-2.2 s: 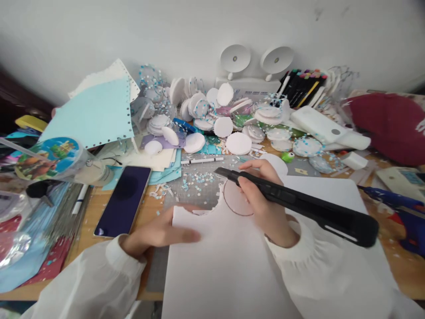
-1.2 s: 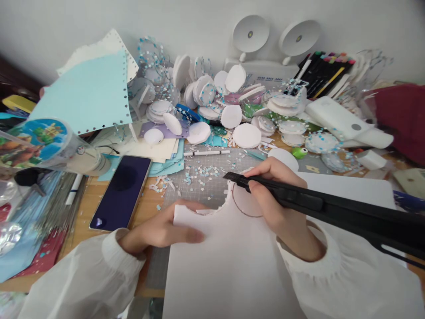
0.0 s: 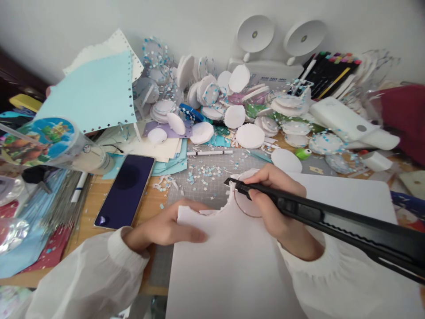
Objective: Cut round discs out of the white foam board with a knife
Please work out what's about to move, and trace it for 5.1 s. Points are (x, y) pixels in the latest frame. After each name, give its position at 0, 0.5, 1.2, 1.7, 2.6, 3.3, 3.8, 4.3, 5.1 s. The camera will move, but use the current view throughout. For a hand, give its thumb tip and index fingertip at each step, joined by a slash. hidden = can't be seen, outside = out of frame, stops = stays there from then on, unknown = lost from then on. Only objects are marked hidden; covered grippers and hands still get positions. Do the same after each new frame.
black utility knife: (319, 217) (319, 222) (324, 231) (319, 239) (333, 238) (339, 236) (398, 197) outside (386, 206)
white foam board: (271, 251) (271, 251) (272, 251) (268, 253) (273, 249) (276, 251) (282, 275) (326, 304) (302, 268)
white foam disc: (253, 195) (253, 195) (253, 195) (253, 195) (253, 195) (253, 195) (253, 195) (253, 195) (246, 214)
left hand: (209, 242)/(219, 229) (209, 240)/(208, 230) (209, 239)/(207, 230) (203, 239)/(207, 225) (198, 236)/(201, 224) (194, 236)/(196, 219) (192, 264)/(201, 238) (204, 190)/(222, 213) (244, 223)/(250, 216)
right hand: (251, 188)/(248, 190) (249, 193)/(247, 194) (254, 202)/(253, 205) (253, 209)/(250, 203) (271, 221)/(265, 217) (281, 227)/(277, 229) (343, 187)/(341, 188) (393, 219)/(373, 213) (353, 203)/(341, 204)

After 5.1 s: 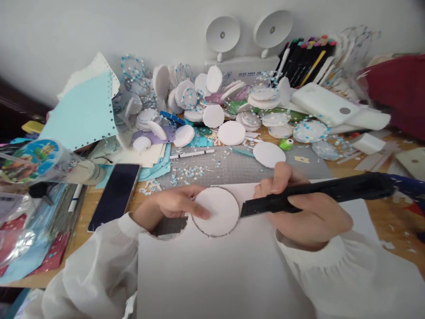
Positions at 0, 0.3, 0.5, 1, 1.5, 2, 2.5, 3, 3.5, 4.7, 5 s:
black utility knife: (317, 193) (330, 194) (326, 206) (330, 207) (314, 205) (318, 256) (297, 280) (299, 271) (305, 240) (281, 266) (281, 266)
white foam board: (252, 259) (252, 261) (251, 261) (252, 260) (245, 260) (248, 259) (246, 258) stops
left hand: (211, 220)/(222, 213) (212, 222)/(216, 221) (210, 217)/(210, 219) (210, 217)/(204, 220) (209, 216)/(202, 216) (208, 218)/(207, 219) (210, 214)/(206, 217) (210, 215)/(207, 217) (212, 210)/(212, 209) (209, 215)/(215, 207) (210, 214)/(215, 206)
right hand: (290, 193)/(285, 195) (267, 182)/(270, 183) (260, 187)/(260, 184) (252, 203)/(251, 206) (255, 217)/(250, 205) (251, 242)/(268, 245) (239, 251)/(256, 256) (247, 255)/(252, 260) (252, 239)/(252, 222) (238, 254)/(232, 256) (237, 255)/(232, 257)

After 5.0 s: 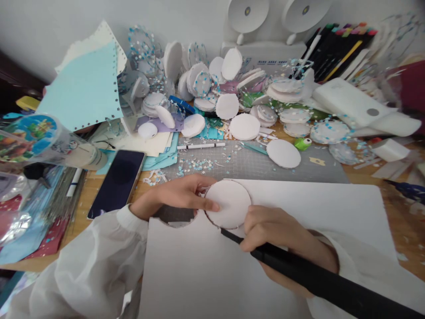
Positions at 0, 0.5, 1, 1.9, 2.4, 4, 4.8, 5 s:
black utility knife: (312, 278) (310, 277) (307, 279) (312, 270) (313, 273) (383, 203) (399, 275) (334, 216)
white foam board: (264, 261) (264, 261) (264, 261) (264, 261) (264, 261) (245, 283) outside outside
white foam disc: (228, 204) (228, 204) (228, 204) (228, 204) (228, 204) (214, 201) (121, 202) (64, 188)
left hand: (222, 211)/(225, 203) (221, 211)/(224, 204) (221, 211)/(225, 204) (220, 213)/(223, 206) (220, 213)/(224, 205) (211, 212)/(210, 201) (113, 231)/(139, 199) (52, 218)/(90, 179)
right hand: (258, 261)/(249, 260) (248, 255)/(246, 257) (250, 249)/(245, 253) (248, 250)/(242, 244) (251, 248)/(244, 246) (324, 174)/(296, 167) (325, 213)/(300, 186) (291, 178)/(282, 163)

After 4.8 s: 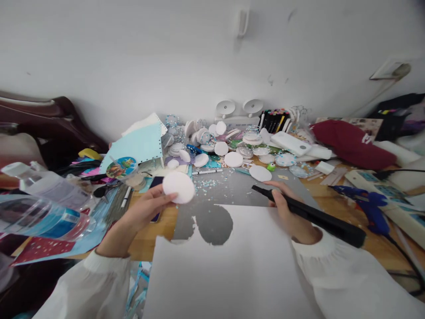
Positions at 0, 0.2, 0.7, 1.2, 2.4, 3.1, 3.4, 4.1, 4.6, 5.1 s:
black utility knife: (305, 212) (278, 192) (249, 196) (239, 210) (237, 186) (238, 191) (231, 202) stops
white foam board: (236, 266) (236, 258) (214, 235) (226, 218) stops
white foam disc: (179, 187) (159, 179) (184, 190) (213, 172) (209, 192) (208, 191) (211, 196) (214, 198) (216, 198) (217, 201)
left hand: (179, 196)/(183, 190) (160, 187)/(163, 179) (183, 194)/(182, 189) (214, 175)/(209, 191) (218, 204)/(210, 186) (215, 203)/(213, 190) (218, 209)/(213, 187) (217, 211)/(214, 188) (217, 211)/(216, 189) (218, 215)/(217, 191)
right hand: (272, 190)/(265, 183) (257, 177)/(254, 173) (235, 179)/(233, 175) (236, 184)/(226, 182) (235, 187)/(231, 180) (239, 192)/(237, 192) (227, 203)/(228, 198) (225, 202)/(231, 201) stops

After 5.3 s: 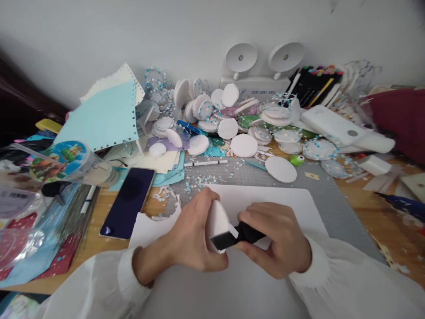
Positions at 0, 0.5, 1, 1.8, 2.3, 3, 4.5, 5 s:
black utility knife: (247, 232) (248, 230) (249, 226) (264, 188) (264, 218) (275, 247) (246, 229) (246, 229)
white foam disc: (218, 225) (219, 227) (218, 227) (208, 215) (214, 208) (225, 212) hidden (214, 218)
left hand: (218, 249)/(219, 210) (218, 250)/(221, 212) (219, 249)/(221, 210) (198, 199)/(234, 194) (209, 228)/(213, 184) (232, 256)/(219, 188) unknown
right hand: (235, 244)/(243, 233) (238, 239)/(244, 229) (238, 235)/(243, 226) (256, 192)/(259, 190) (244, 212)/(255, 209) (256, 218)/(248, 219) (233, 239)/(240, 230) (234, 237)/(241, 229)

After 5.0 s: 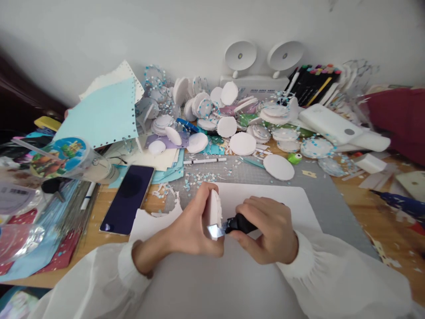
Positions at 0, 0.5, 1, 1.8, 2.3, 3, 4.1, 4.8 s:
black utility knife: (243, 223) (243, 223) (253, 203) (242, 221) (240, 226) (250, 220) (244, 227) (267, 194)
white foam disc: (212, 214) (215, 218) (212, 227) (213, 213) (212, 219) (213, 211) (214, 220) (213, 227)
left hand: (220, 243)/(218, 202) (218, 246)/(219, 208) (216, 251)/(219, 211) (219, 235)/(221, 199) (214, 241)/(217, 209) (225, 234)/(221, 184) (213, 240)/(221, 207) (214, 242)/(222, 210)
right hand: (231, 231)/(238, 224) (231, 231)/(237, 226) (243, 209)/(245, 206) (234, 230)/(240, 224) (231, 238)/(239, 229) (242, 226)/(245, 220) (233, 240)/(241, 227) (252, 200)/(254, 198)

